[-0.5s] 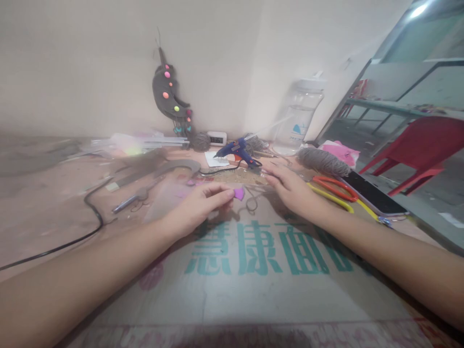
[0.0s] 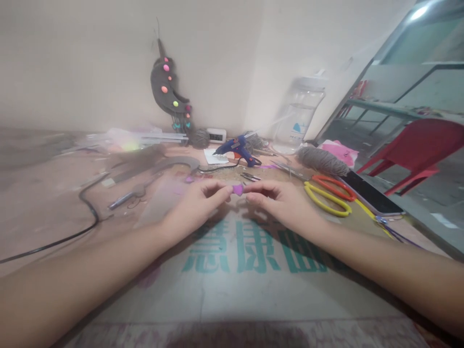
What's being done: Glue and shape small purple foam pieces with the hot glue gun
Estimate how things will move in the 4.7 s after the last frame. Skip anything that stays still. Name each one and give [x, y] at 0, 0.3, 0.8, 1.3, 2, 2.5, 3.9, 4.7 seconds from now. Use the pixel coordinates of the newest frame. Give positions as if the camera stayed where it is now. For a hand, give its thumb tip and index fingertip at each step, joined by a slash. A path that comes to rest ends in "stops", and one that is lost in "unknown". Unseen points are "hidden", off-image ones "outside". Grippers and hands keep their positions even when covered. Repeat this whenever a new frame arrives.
small purple foam piece: [238, 189] [240, 195] [241, 196] [245, 202] [241, 211] [243, 208] [245, 206] [247, 204]
left hand: [236, 189]/[229, 201] [236, 194]/[232, 208] [237, 196]/[232, 210] [234, 196]/[244, 186] [239, 205]/[239, 209] [242, 205]/[235, 213] stops
right hand: [246, 197]/[240, 195] [245, 199]/[241, 198] [249, 189]/[253, 208] [245, 203]/[246, 207] [243, 212]/[244, 216] [247, 206]/[248, 211] [246, 206]/[248, 205] [253, 198]/[249, 204]

